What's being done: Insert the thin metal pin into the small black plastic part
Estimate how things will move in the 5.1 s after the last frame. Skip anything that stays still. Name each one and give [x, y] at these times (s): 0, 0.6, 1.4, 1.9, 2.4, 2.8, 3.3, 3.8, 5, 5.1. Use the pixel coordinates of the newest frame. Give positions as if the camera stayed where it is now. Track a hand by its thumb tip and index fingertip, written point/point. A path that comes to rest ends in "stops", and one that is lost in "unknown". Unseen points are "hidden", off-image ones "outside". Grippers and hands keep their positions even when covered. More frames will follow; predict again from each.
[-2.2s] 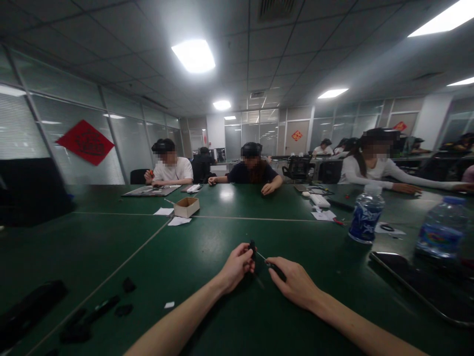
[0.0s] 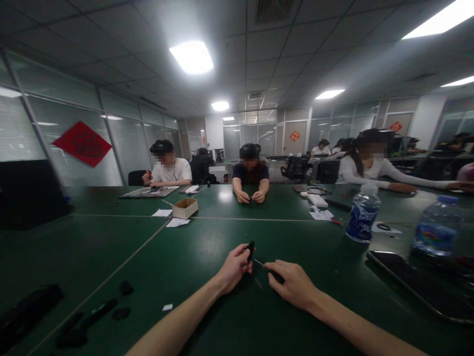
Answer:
thin metal pin tool with black handle: [270, 270] [269, 266] [272, 264] [270, 268] [270, 268] [270, 268] [270, 266] [270, 265] [270, 261] [270, 260]

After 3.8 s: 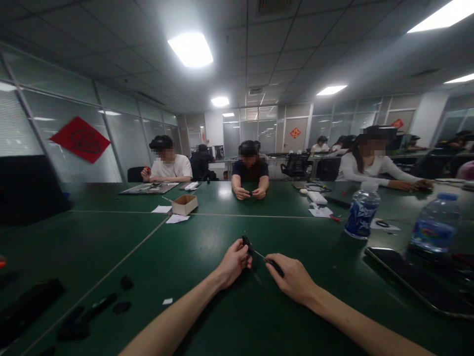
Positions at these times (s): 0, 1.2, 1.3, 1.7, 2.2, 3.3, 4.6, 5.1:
small black plastic part: [247, 245] [251, 249] [249, 247] [249, 248] [247, 251] [248, 262] [253, 263] [238, 252]
right hand: [269, 265]/[264, 262] [269, 261]/[263, 257] [269, 261]/[264, 257] [270, 261]/[264, 260] [267, 268]/[262, 262] [267, 272]/[262, 275] [271, 252]/[268, 263] [266, 263]/[263, 271]

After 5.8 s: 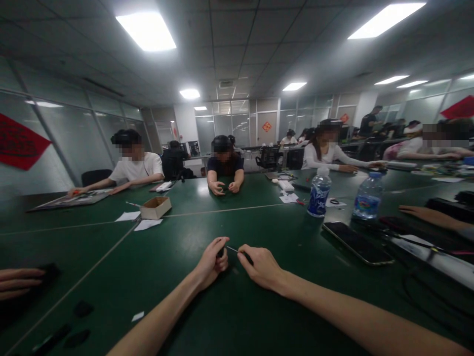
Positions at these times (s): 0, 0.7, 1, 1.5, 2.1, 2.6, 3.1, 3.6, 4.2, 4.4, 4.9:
small black plastic part: [221, 253] [231, 260] [235, 262] [235, 261] [236, 250] [220, 251] [216, 249] [216, 249] [217, 250] [218, 251] [220, 254]
thin metal pin tool with black handle: [242, 253] [237, 264] [240, 263] [241, 257] [245, 255] [242, 258] [240, 255] [239, 262] stops
left hand: [226, 239]/[228, 241] [238, 246]/[238, 252] [238, 248]/[236, 256] [238, 246]/[235, 258] [235, 246]/[234, 253] [222, 239]/[224, 252] [217, 242]/[219, 249] [215, 235]/[220, 248] [215, 235]/[221, 249] [216, 236]/[223, 249] [218, 239]/[221, 252]
right hand: [240, 255]/[237, 256] [237, 273]/[233, 263] [237, 272]/[234, 263] [241, 265]/[234, 256] [237, 258]/[239, 256] [239, 262]/[236, 260] [239, 259]/[234, 256] [238, 267]/[231, 260] [237, 268]/[231, 262] [237, 268]/[230, 263] [237, 267]/[231, 268]

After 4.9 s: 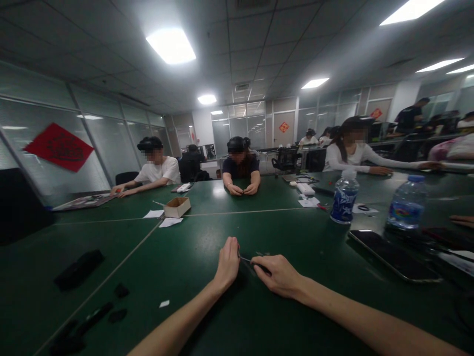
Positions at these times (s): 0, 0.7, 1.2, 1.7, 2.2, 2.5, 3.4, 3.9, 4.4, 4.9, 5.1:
thin metal pin tool with black handle: [256, 263] [259, 258] [271, 234] [259, 258] [258, 259] [259, 259] [261, 257] [261, 256] [261, 255] [261, 255] [263, 250]
right hand: [255, 267]/[249, 267] [255, 257]/[254, 266] [267, 235]/[267, 245] [259, 263]/[255, 258] [257, 264]/[251, 261] [258, 263]/[252, 263] [259, 258]/[259, 260] [260, 257]/[259, 260] [259, 256]/[259, 260] [259, 256]/[260, 261] [263, 247]/[262, 253]

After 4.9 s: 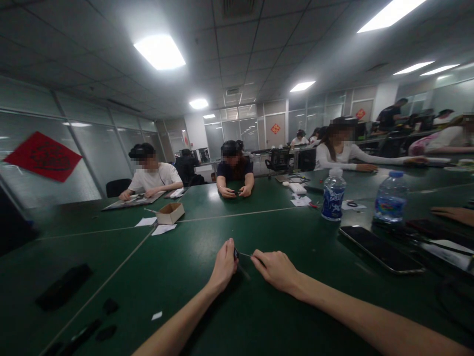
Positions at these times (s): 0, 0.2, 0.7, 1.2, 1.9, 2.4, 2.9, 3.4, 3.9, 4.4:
right hand: [253, 259]/[254, 264] [257, 249]/[256, 256] [254, 254]/[254, 258] [253, 261]/[253, 264] [253, 265]/[253, 265] [253, 261]/[254, 263] stops

